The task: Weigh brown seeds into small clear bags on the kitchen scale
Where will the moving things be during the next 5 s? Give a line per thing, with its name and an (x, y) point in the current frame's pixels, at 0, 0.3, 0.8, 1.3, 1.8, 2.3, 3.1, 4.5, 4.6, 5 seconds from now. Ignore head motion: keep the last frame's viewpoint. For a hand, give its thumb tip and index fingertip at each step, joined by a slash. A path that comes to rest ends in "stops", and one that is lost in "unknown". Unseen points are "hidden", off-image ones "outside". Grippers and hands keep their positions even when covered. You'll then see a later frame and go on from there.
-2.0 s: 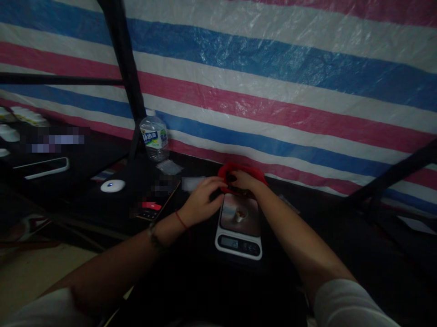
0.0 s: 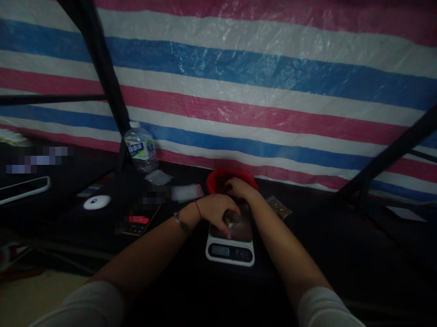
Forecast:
small clear measuring cup: (231, 221) (230, 197) (223, 188) (224, 188) (224, 188) (222, 186) (223, 187) (227, 200) (227, 203) (234, 212)
left hand: (230, 237)/(240, 219) (234, 205)/(236, 189) (225, 193)/(225, 184) (228, 193)/(228, 183) (228, 193)/(228, 181) (225, 191)/(227, 179) (223, 192)/(223, 175) (228, 207)/(237, 185) (230, 211)/(241, 191) (234, 220)/(245, 194)
right hand: (227, 193)/(223, 188) (228, 192)/(224, 191) (234, 183)/(230, 182) (227, 185)/(222, 184) (227, 181)/(219, 176) (227, 179)/(223, 178) (226, 184)/(222, 184) (236, 204)/(233, 205) (240, 194)/(236, 195) (250, 184)/(246, 181)

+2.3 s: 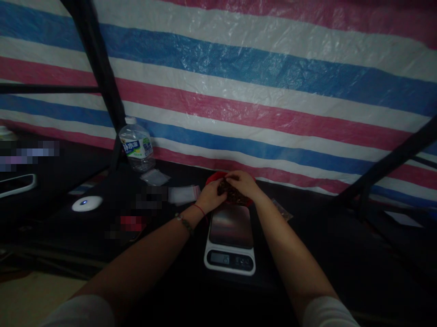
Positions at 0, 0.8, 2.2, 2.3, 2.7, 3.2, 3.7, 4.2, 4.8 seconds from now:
small clear measuring cup: (222, 188) (223, 189) (227, 203) (228, 206) (234, 216) stops
small clear zip bag: hidden hidden hidden hidden hidden hidden (190, 189) (235, 240) (237, 229)
left hand: (226, 193)/(228, 180) (223, 195)/(224, 177) (229, 210)/(238, 188) (231, 215)/(243, 194) (235, 225)/(247, 197) (198, 200)/(197, 181) (201, 194)/(201, 174) (243, 254)/(254, 227) (238, 251)/(233, 243)
right hand: (228, 180)/(223, 179) (226, 186)/(222, 186) (236, 207)/(233, 208) (240, 197)/(236, 197) (252, 186)/(247, 183) (257, 195)/(249, 190) (260, 195)/(253, 190) (241, 229)/(240, 238) (238, 238)/(235, 238)

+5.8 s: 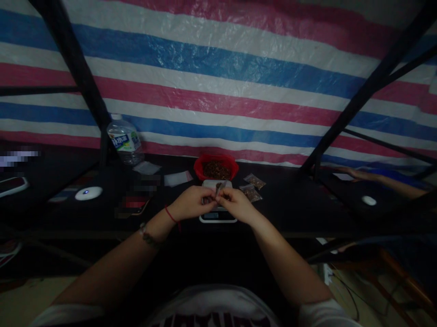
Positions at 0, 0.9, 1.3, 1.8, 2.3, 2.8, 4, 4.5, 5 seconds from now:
small clear measuring cup: hidden hidden hidden (220, 190) (223, 188) (214, 183) (218, 189) stops
small clear zip bag: (218, 192) (216, 189) (216, 194) (204, 190) (204, 190) (203, 187) (184, 177) hidden hidden
left hand: (216, 203)/(214, 205) (213, 197)/(209, 203) (220, 208)/(221, 195) (208, 200)/(209, 183) (207, 198)/(206, 185) (211, 194)/(207, 179) (183, 169)/(184, 165) (198, 170)/(198, 171) (197, 159)/(197, 161)
right hand: (216, 198)/(217, 204) (223, 196)/(218, 198) (215, 197)/(213, 194) (221, 188)/(222, 183) (221, 192)/(222, 184) (212, 188)/(207, 176) (221, 173)/(219, 166) (228, 166)/(229, 166) (238, 159)/(236, 159)

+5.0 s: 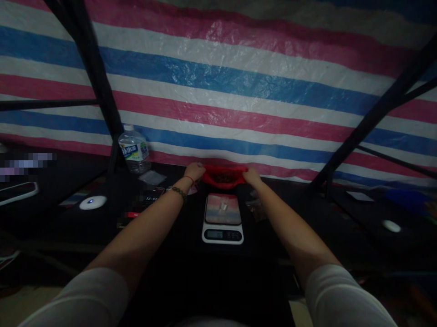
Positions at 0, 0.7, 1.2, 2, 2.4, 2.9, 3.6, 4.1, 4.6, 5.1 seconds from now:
small clear measuring cup: (223, 207) (223, 207) (223, 207) (226, 203) (218, 173) (214, 182) stops
left hand: (203, 171)/(204, 173) (205, 179)/(202, 176) (206, 193)/(212, 188) (229, 211)/(227, 200) (221, 174)/(221, 168) (217, 184)/(216, 179) stops
right hand: (245, 173)/(243, 173) (224, 185)/(220, 183) (219, 188)/(214, 184) (221, 184)/(217, 181) (220, 187)/(216, 184) (225, 182)/(219, 181) (218, 180)/(212, 177) (226, 179)/(218, 177) (225, 185)/(220, 184) (218, 180)/(214, 175)

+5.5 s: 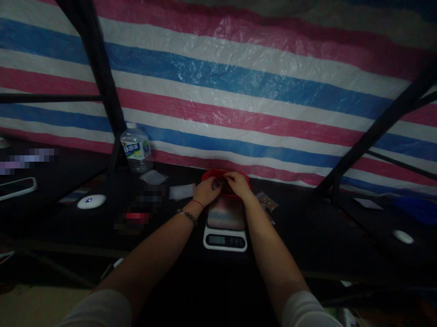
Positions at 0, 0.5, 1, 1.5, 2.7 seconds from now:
small clear measuring cup: (217, 183) (217, 184) (218, 185) (217, 183) (227, 197)
left hand: (220, 187)/(218, 181) (220, 188)/(218, 183) (221, 189)/(218, 184) (220, 186)/(217, 182) (215, 179)/(211, 166)
right hand: (227, 180)/(221, 178) (227, 183)/(223, 181) (221, 181)/(219, 179) (227, 178)/(220, 176) (224, 199)/(224, 182)

